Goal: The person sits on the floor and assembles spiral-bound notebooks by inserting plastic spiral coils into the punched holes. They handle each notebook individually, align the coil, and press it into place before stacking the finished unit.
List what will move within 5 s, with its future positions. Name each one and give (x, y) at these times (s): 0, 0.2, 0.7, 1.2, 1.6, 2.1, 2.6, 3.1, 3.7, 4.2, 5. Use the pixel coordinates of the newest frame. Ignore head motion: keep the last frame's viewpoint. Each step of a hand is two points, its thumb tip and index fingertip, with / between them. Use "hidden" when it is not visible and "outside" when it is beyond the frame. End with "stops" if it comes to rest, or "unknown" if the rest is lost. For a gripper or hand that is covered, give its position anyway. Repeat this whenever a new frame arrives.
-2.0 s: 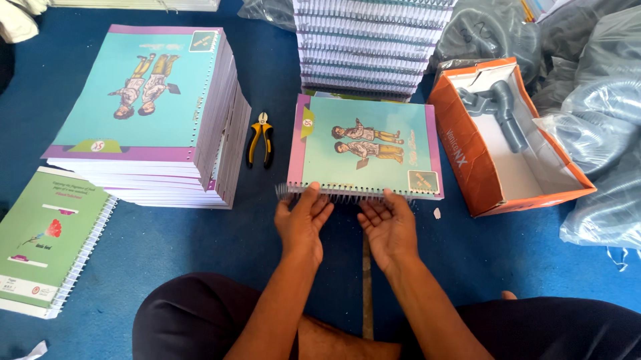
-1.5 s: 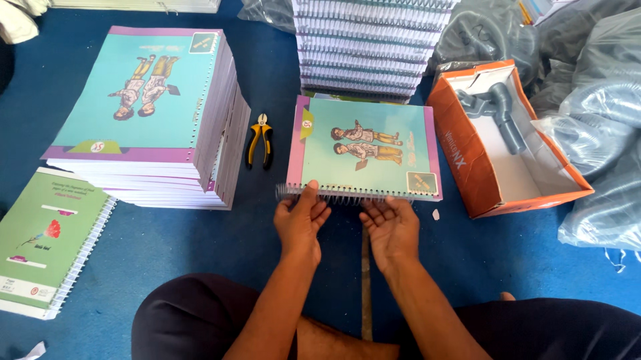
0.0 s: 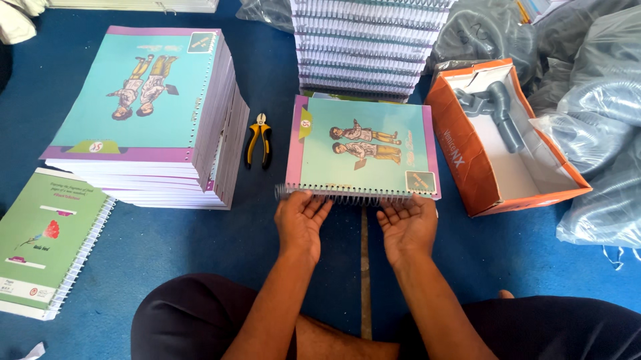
right hand: (418, 194)/(398, 189) (420, 193)/(401, 192) (418, 194)/(395, 192) (416, 190)/(398, 191) (419, 184)/(393, 193) (418, 184)/(396, 190) (401, 192)/(394, 186) (388, 196)/(384, 190) (385, 191)/(383, 191) (385, 192)/(382, 194) (417, 189)/(388, 195)

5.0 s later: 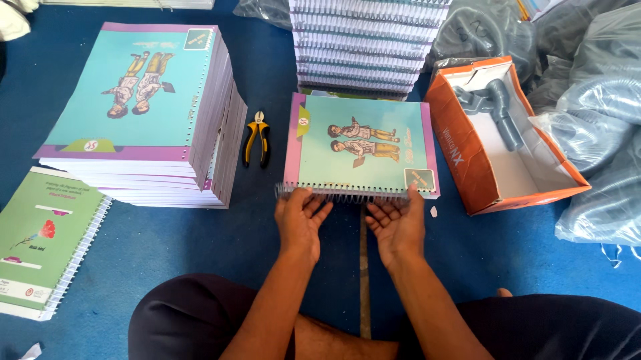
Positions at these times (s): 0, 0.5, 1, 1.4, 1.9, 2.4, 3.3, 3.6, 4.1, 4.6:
left hand: (307, 188)/(304, 182) (306, 188)/(306, 184) (310, 179)/(302, 189) (306, 185)/(296, 189) (308, 184)/(302, 191) (309, 185)/(295, 189) (332, 192)/(317, 180) (331, 194)/(316, 177) (325, 191)/(320, 182) (327, 188)/(320, 186)
right hand: (414, 186)/(385, 192) (417, 180)/(402, 187) (417, 191)/(404, 189) (417, 189)/(402, 185) (405, 193)/(395, 188) (404, 191)/(394, 188) (398, 185)/(388, 191) (391, 193)/(389, 188) (391, 198)/(391, 192) (399, 181)/(388, 192)

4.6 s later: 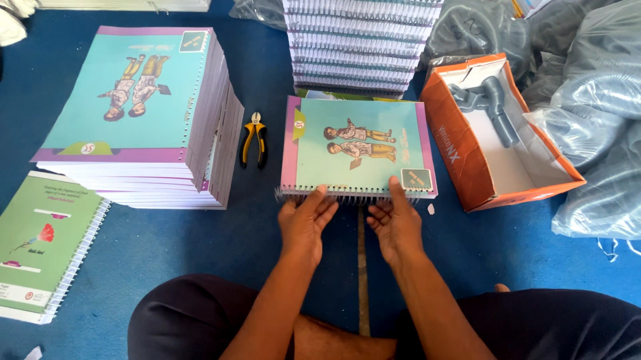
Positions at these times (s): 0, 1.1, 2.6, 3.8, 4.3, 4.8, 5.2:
left hand: (322, 188)/(316, 186) (309, 186)/(307, 187) (308, 190)/(303, 186) (317, 185)/(313, 193) (312, 185)/(309, 188) (310, 188)/(304, 189) (310, 191)/(301, 184)
right hand: (394, 180)/(383, 191) (425, 181)/(400, 196) (399, 186)/(395, 197) (422, 190)/(402, 191) (426, 187)/(410, 196) (423, 185)/(404, 184) (418, 179)/(403, 192)

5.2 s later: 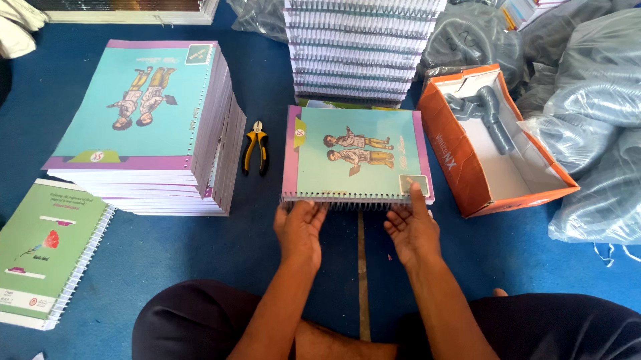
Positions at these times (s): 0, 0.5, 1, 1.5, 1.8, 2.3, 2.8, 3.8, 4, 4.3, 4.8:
left hand: (310, 196)/(301, 190) (299, 196)/(297, 191) (299, 195)/(296, 194) (302, 191)/(301, 194) (314, 192)/(299, 196) (303, 193)/(302, 201) (287, 195)/(295, 192) (282, 189)/(296, 201) (277, 196)/(289, 194) (283, 188)/(297, 201) (312, 190)/(312, 203)
right hand: (415, 185)/(401, 198) (401, 191)/(394, 200) (397, 191)/(391, 202) (388, 194)/(384, 201) (389, 199)/(386, 194) (398, 196)/(392, 194) (430, 192)/(406, 194) (426, 189)/(411, 192) (430, 185)/(407, 203) (428, 187)/(411, 191) (386, 198)/(382, 196)

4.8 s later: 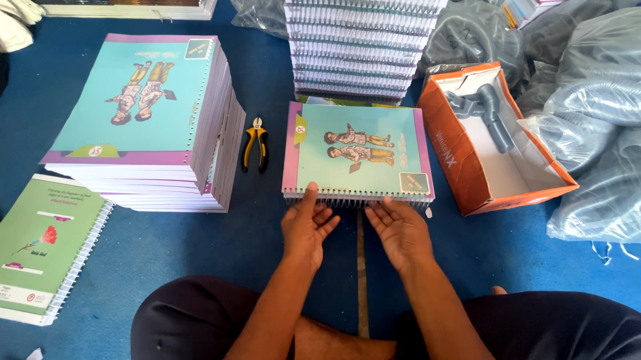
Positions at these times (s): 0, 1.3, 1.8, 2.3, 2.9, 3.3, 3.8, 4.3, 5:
teal and purple notebook: (358, 150) (358, 151) (363, 153) (367, 156) (364, 205) (350, 220) (353, 227) (351, 238) (349, 203)
clear plastic spiral coil: (358, 197) (358, 198) (364, 199) (367, 201) (368, 175) (351, 204) (352, 203) (349, 209) (350, 172)
left hand: (315, 187)/(316, 200) (325, 189)/(337, 203) (369, 222)/(369, 213) (369, 206)/(375, 194) (383, 193)/(392, 178) (364, 216)/(361, 204) (431, 221)/(429, 182) (429, 201)/(427, 172) (434, 182)/(439, 156)
right hand: (390, 196)/(385, 194) (388, 190)/(383, 198) (394, 209)/(384, 206) (396, 227)/(388, 216) (406, 227)/(429, 200) (393, 231)/(409, 209) (402, 226)/(417, 213) (444, 198)/(439, 187) (441, 179)/(432, 173)

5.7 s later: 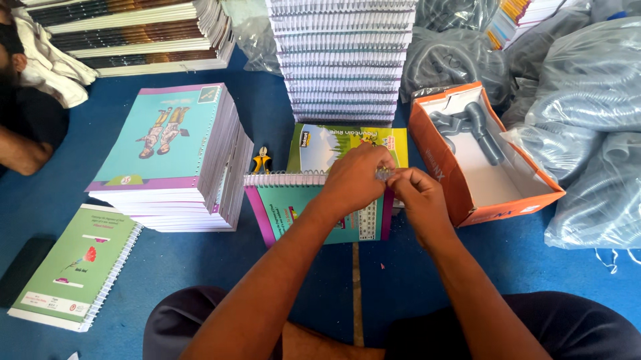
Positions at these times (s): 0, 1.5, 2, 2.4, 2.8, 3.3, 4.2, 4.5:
teal and purple notebook: (320, 206) (320, 207) (319, 205) (320, 204) (319, 204) (320, 205) (326, 213) (328, 217)
clear plastic spiral coil: (319, 178) (318, 182) (318, 178) (318, 175) (319, 176) (320, 178) (324, 194) (327, 199)
left hand: (389, 179)/(390, 167) (389, 179)/(388, 174) (386, 177)/(390, 172) (382, 180)/(390, 154) (383, 186)/(386, 167) (380, 193)/(381, 156) (321, 185)/(308, 171) (292, 184)/(274, 204)
right hand: (394, 180)/(389, 184) (401, 174)/(398, 176) (406, 170)/(399, 169) (403, 165)/(398, 167) (399, 167)/(399, 170) (383, 192)/(379, 178) (370, 216)/(368, 206) (373, 220)/(369, 207)

